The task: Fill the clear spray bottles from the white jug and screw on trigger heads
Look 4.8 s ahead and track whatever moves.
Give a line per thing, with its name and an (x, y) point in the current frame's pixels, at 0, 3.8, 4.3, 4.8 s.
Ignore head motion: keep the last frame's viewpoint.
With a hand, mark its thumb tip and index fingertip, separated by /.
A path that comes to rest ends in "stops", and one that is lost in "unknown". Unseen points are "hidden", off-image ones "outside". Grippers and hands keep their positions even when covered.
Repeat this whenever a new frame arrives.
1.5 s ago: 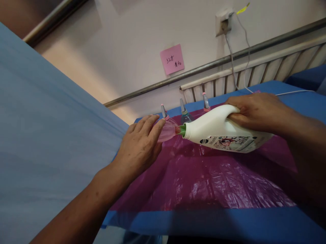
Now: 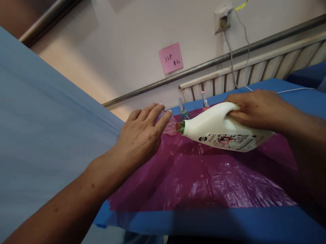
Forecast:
white jug with green spout: (226, 129) (220, 146) stops
clear pink spray bottle: (169, 127) (183, 161) stops
grey and pink trigger head: hidden (119, 176) (110, 176) (167, 101)
right hand: (231, 112)/(228, 112) (124, 181)/(122, 178) (123, 174)/(118, 174) (165, 123)/(169, 108)

